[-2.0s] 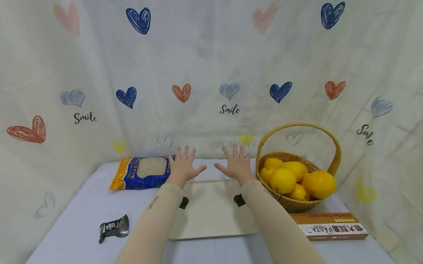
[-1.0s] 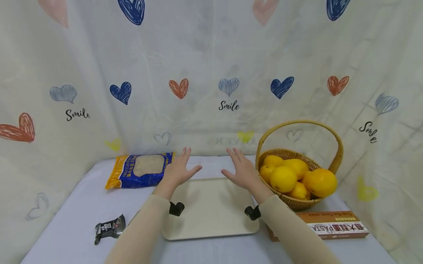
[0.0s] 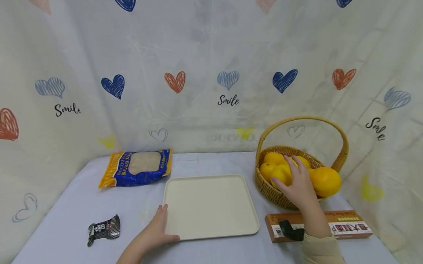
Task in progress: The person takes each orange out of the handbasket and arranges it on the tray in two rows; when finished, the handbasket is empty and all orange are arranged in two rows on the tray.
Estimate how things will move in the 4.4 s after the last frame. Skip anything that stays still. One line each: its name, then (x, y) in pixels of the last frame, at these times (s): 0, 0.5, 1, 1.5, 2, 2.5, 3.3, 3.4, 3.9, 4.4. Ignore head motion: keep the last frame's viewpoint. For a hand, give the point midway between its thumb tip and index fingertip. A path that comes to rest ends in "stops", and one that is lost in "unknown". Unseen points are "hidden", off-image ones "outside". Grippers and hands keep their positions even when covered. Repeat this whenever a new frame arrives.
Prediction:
orange: (282, 175) (282, 177) (282, 177) (284, 172) (279, 171) (242, 171) (180, 176) (179, 176) (174, 177) (175, 177)
right hand: (284, 167) (282, 173) (283, 178) (286, 171) (283, 169) (248, 169) (185, 172) stops

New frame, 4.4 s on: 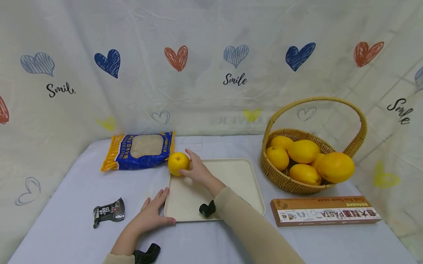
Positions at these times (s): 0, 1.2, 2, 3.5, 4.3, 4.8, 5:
orange: (337, 167) (337, 167) (332, 165) (283, 158) (240, 153) (220, 147) (213, 149)
right hand: (188, 159) (316, 144) (334, 155) (284, 160) (244, 152) (224, 147) (217, 148)

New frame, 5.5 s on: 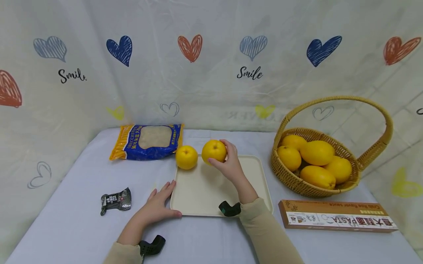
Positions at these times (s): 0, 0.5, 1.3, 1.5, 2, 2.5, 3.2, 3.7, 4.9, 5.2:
right hand: (219, 149) (217, 152) (217, 154) (217, 154) (217, 154) (216, 153) (216, 154) (216, 153) (218, 154) (232, 146)

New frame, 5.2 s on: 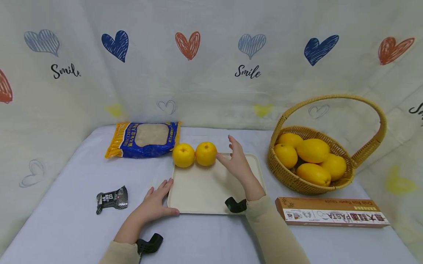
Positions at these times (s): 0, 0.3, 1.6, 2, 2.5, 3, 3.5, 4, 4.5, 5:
orange: (313, 150) (313, 150) (310, 149) (311, 149) (312, 146) (286, 145) (253, 144) (242, 144) (241, 145) (238, 147)
right hand: (230, 145) (266, 134) (317, 146) (318, 146) (321, 143) (293, 143) (263, 142) (250, 144) (248, 144) (243, 146)

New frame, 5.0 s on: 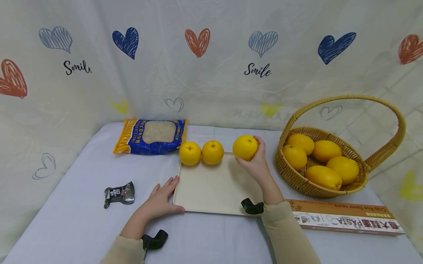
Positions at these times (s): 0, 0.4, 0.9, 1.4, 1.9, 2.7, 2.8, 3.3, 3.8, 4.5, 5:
orange: (245, 147) (239, 151) (236, 154) stops
right hand: (251, 147) (245, 151) (244, 153) (245, 153) (244, 153) (246, 152) (248, 149) (284, 137) (303, 144) (299, 152) (302, 151)

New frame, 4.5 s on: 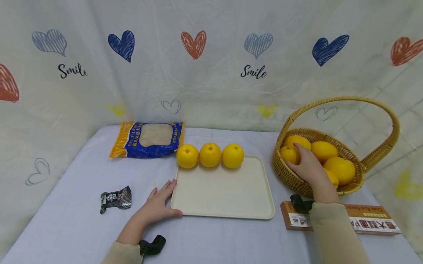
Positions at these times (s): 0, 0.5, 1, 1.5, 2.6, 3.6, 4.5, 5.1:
orange: (290, 155) (291, 154) (299, 147) (270, 149) (256, 158) stops
right hand: (296, 152) (299, 151) (308, 144) (279, 147) (265, 156) stops

